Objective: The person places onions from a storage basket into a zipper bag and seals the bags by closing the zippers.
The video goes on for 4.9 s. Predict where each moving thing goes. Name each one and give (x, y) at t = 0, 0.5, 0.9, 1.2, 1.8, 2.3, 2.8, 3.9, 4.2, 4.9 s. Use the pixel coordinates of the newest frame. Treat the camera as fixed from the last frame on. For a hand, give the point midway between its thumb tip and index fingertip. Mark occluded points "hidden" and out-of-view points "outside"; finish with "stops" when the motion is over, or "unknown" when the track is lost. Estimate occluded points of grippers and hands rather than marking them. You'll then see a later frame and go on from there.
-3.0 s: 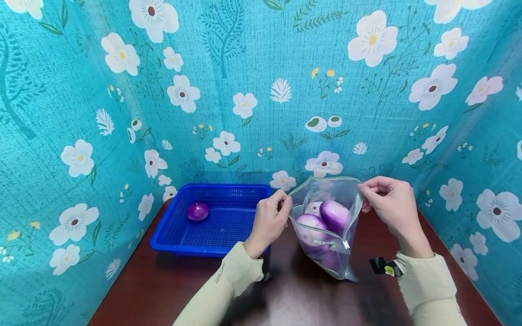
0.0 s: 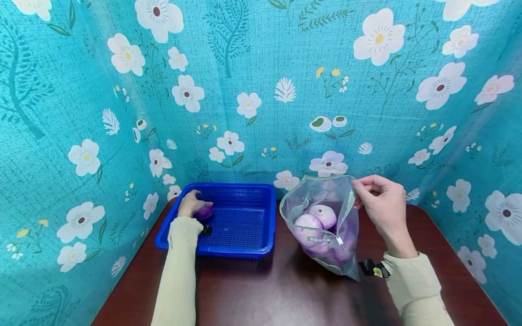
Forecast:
dark purple onion: (204, 212) (209, 212) (213, 215) (215, 215) (215, 194) (236, 192) (245, 194) (289, 194) (294, 199) (302, 219)
left hand: (208, 198) (211, 208) (216, 214) (219, 215) (222, 192) (240, 191) (248, 192) (293, 196) (298, 202) (299, 206)

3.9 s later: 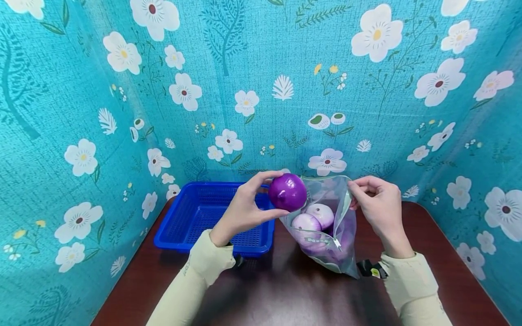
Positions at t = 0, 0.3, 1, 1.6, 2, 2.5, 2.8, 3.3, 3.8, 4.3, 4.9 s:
translucent zipper bag with green print: (323, 225) (324, 225) (322, 225) (322, 224) (321, 224) (322, 218) (315, 216) (313, 216) (312, 215) (321, 210) (322, 210)
dark purple onion: (287, 192) (292, 198) (300, 217) (300, 217) (300, 217) (315, 214) (322, 222) (321, 228) (321, 228) (338, 219) (341, 218)
left hand: (291, 194) (296, 201) (297, 204) (288, 202) (287, 205) (296, 189) (302, 179) (301, 177) (298, 176) (296, 177) (296, 169)
right hand: (353, 184) (354, 185) (356, 183) (357, 183) (353, 183) (350, 185) (349, 183) (344, 199) (342, 223) (358, 196) (360, 194)

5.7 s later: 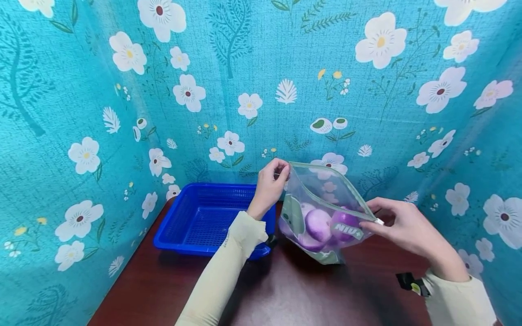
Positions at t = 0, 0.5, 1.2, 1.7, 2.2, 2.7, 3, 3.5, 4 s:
dark purple onion: (346, 225) (355, 214) (354, 210) (352, 210) (351, 210) (350, 210) (349, 212) (347, 216) (347, 217)
left hand: (295, 168) (288, 168) (283, 168) (282, 166) (282, 166) (298, 168) (344, 184) (369, 177) (372, 179)
right hand: (365, 219) (387, 195) (387, 186) (387, 184) (389, 181) (386, 180) (382, 180) (376, 181) (376, 181)

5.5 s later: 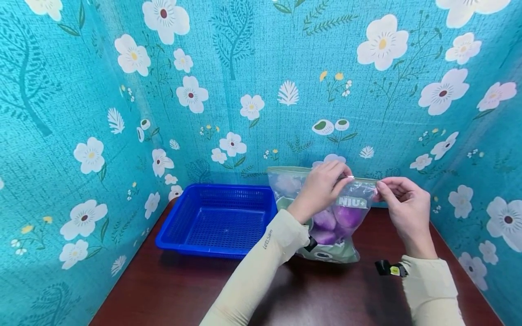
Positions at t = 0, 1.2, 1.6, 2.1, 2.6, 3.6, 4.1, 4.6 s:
left hand: (357, 178) (340, 177) (335, 176) (325, 175) (317, 172) (301, 169) (294, 167) (291, 167)
right hand: (384, 182) (388, 184) (390, 184) (394, 185) (397, 184) (401, 186) stops

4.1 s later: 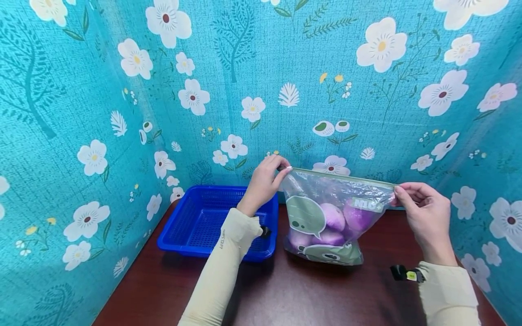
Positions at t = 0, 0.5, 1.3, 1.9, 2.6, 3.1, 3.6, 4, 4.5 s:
translucent zipper bag with green print: (331, 216) (331, 215) (332, 215) (328, 211) (315, 217) (312, 218) (304, 219) (303, 219) (316, 222)
dark purple onion: (358, 216) (359, 216) (360, 215) (355, 201) hidden hidden hidden hidden hidden
left hand: (295, 168) (292, 168) (298, 172) (299, 173) (299, 181) (296, 187) (289, 190) (284, 190) (288, 203)
right hand: (402, 187) (403, 187) (404, 186) (395, 188) (339, 218) (336, 221) (331, 224) (332, 222) (350, 220)

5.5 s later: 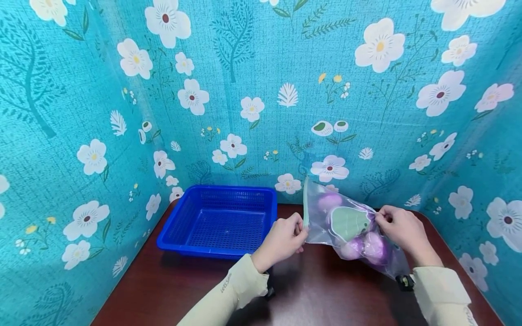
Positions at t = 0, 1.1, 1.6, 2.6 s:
translucent zipper bag with green print: (351, 226) (350, 233) (345, 237) (341, 238)
left hand: (311, 232) (309, 235) (306, 247) (303, 253)
right hand: (384, 220) (381, 227) (374, 228) (365, 228)

